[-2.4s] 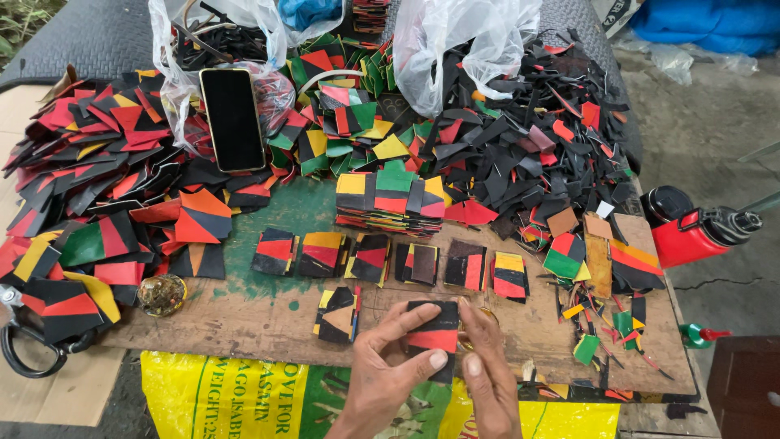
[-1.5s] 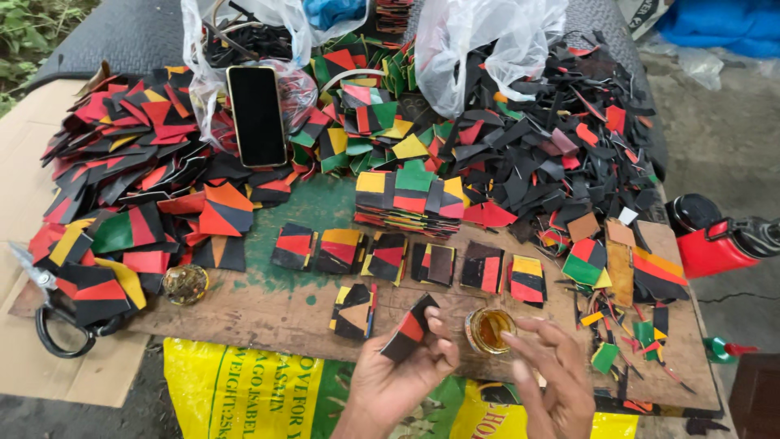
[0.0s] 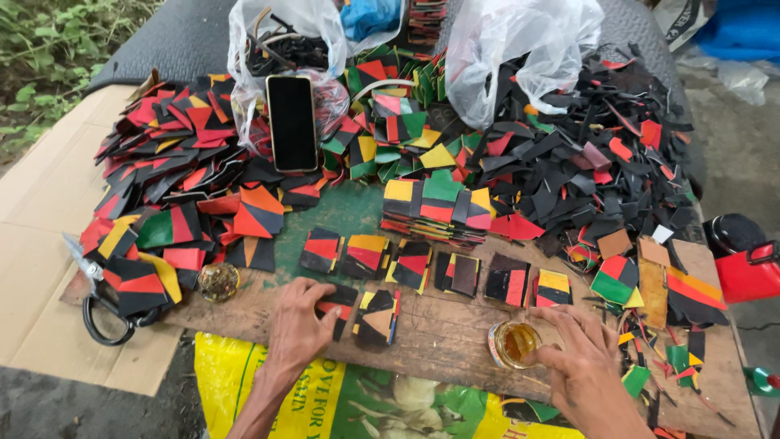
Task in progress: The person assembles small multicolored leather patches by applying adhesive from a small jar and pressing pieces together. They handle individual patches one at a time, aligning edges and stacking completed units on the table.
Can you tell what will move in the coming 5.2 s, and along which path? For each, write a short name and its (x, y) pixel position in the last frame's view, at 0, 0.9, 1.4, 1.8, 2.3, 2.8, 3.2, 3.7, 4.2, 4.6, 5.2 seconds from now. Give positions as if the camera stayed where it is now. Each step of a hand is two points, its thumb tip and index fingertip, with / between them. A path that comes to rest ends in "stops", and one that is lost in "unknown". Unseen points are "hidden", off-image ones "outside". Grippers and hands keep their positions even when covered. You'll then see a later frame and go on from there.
yellow, black and red leather patch: (439, 199) (445, 196) (436, 258) (434, 340) (465, 353) (465, 352) (472, 350) (467, 339) (454, 331) (458, 334) (451, 325)
left hand: (335, 309)/(330, 287) (429, 211)/(435, 173) (423, 273)/(423, 260) (426, 332)/(443, 333) (469, 375)/(472, 336) (475, 373)/(475, 332) (480, 370)/(480, 329) (473, 356)/(473, 317) (464, 347)/(460, 309) (468, 350)/(464, 310) (460, 339)/(453, 304)
right hand: (556, 367)/(534, 358) (554, 371)/(533, 359) (558, 367)/(539, 365) (521, 384)/(513, 353) (494, 379)/(508, 339) (496, 386)/(501, 346) (501, 382)/(507, 340) (491, 389)/(496, 352) (498, 402)/(491, 377) (508, 391)/(488, 342) (496, 409)/(480, 362)

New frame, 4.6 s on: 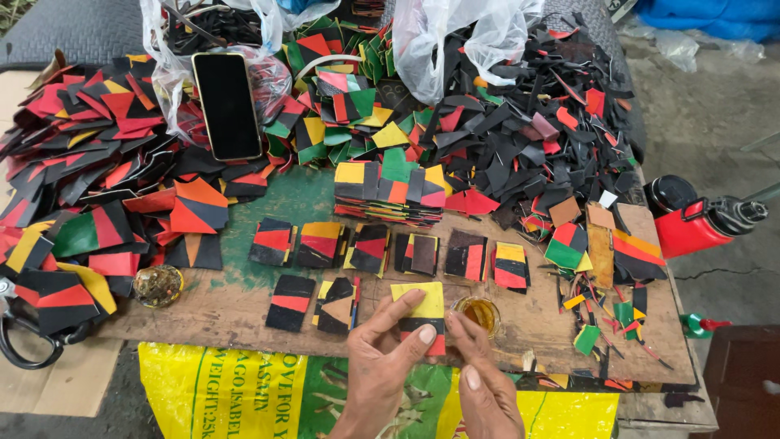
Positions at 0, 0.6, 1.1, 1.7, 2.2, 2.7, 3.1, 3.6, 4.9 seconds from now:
yellow, black and red leather patch: (419, 320) (411, 311) (400, 312) (413, 321) (438, 338) (432, 334) (428, 328) (430, 330) (419, 319)
left hand: (431, 333)/(425, 292) (422, 323)/(414, 287) (403, 325)/(371, 282) (408, 327)/(385, 274) (442, 353)/(445, 316) (437, 350)/(438, 311) (438, 345)/(434, 304) (438, 347)/(434, 305) (427, 334)/(422, 295)
right hand: (472, 369)/(450, 322) (461, 388)/(444, 343) (518, 349)/(497, 335) (516, 343)/(498, 333) (467, 353)/(474, 312) (465, 362)/(464, 321) (458, 369)/(458, 327) (456, 370)/(463, 323) (463, 373)/(446, 327)

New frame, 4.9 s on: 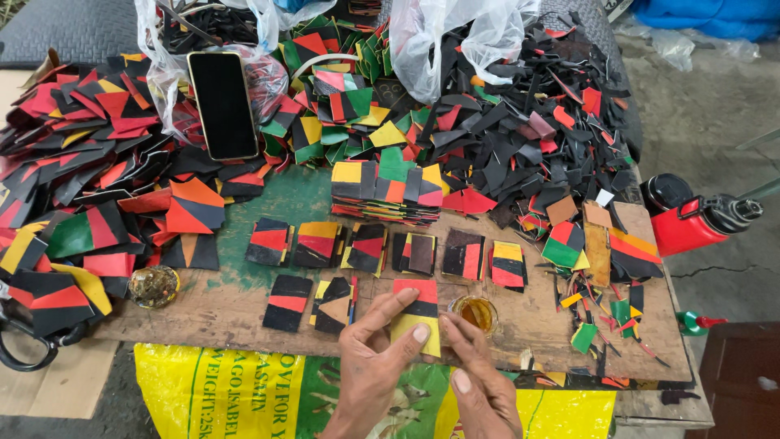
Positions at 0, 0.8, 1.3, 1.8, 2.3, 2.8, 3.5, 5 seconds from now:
yellow, black and red leather patch: (416, 317) (366, 300) (280, 299) (287, 301) (286, 296) (276, 299) (285, 301) (279, 308)
left hand: (423, 333)/(418, 293) (372, 308)/(363, 276) (282, 305)/(284, 283) (292, 316)/(284, 292) (279, 298)/(266, 280) (266, 315)/(248, 283) (298, 305)/(294, 291) (399, 290)/(392, 288)
right hand: (459, 371)/(443, 325) (454, 383)/(432, 347) (505, 356)/(507, 324) (507, 346)/(490, 318) (517, 347)/(484, 326) (511, 345)/(488, 333) (511, 344)/(484, 334) (516, 341)/(495, 336)

